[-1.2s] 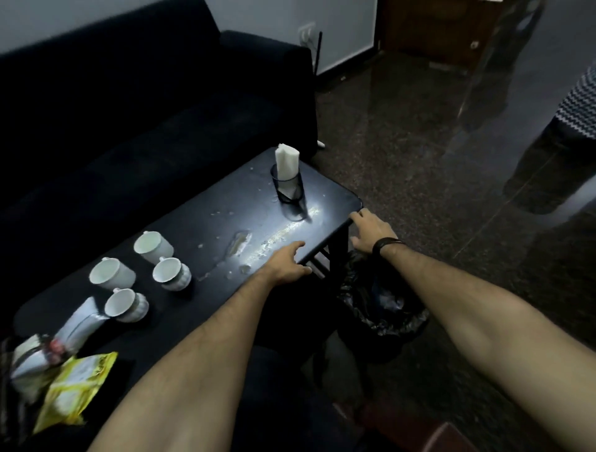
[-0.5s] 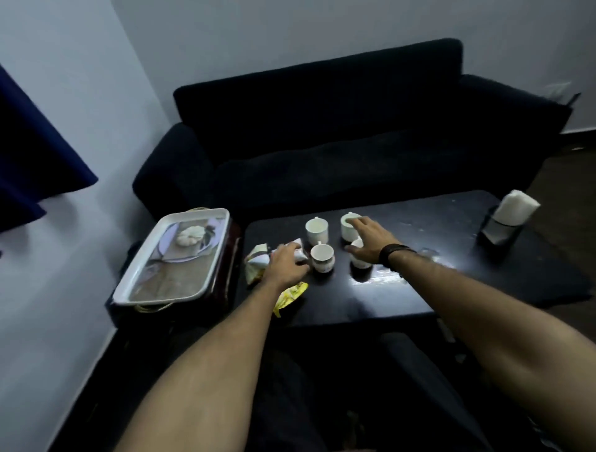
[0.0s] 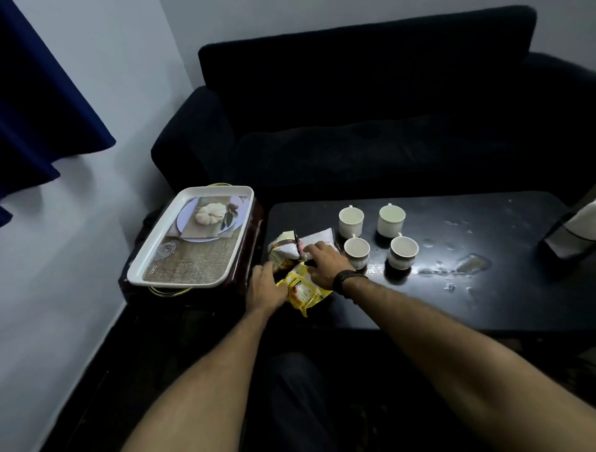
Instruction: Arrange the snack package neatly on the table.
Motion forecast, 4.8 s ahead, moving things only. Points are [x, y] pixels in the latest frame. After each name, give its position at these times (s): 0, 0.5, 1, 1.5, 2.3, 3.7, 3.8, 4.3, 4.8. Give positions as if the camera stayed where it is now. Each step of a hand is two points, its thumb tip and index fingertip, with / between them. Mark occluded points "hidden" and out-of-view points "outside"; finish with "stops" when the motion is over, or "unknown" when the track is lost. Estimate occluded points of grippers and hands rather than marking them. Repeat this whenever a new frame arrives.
yellow snack packet: [303, 289] [303, 289] [303, 289] [303, 289] [303, 289] [299, 293] [302, 292] [307, 278] [307, 262]
red and orange snack packet: [284, 250] [283, 253] [274, 237] [288, 247] [291, 244] [290, 227] stops
green snack packet: [318, 240] [318, 240] [307, 229] [313, 238] [318, 232] [320, 224] stops
left hand: [287, 285]/[274, 266] [303, 263]/[273, 239] [275, 239]/[272, 240] [277, 240]/[256, 229] [288, 258]/[284, 230] [278, 261]/[266, 243] [283, 268]/[271, 250] [298, 283]/[284, 263] [284, 267]/[278, 266]
right hand: [311, 270]/[307, 253] [305, 260]/[288, 241] [312, 243]/[314, 226] [317, 239]/[324, 226] [309, 247]/[312, 225] [305, 299]/[311, 273] [305, 297]/[312, 270] [308, 306]/[319, 271] [326, 244]/[327, 251]

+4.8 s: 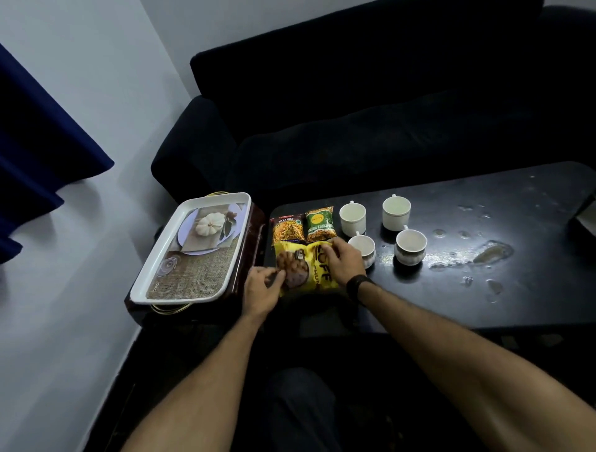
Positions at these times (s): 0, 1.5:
left hand: [283, 273]/[278, 273] [304, 277]/[292, 258]
right hand: [325, 245]/[326, 253] [302, 301]/[308, 264]

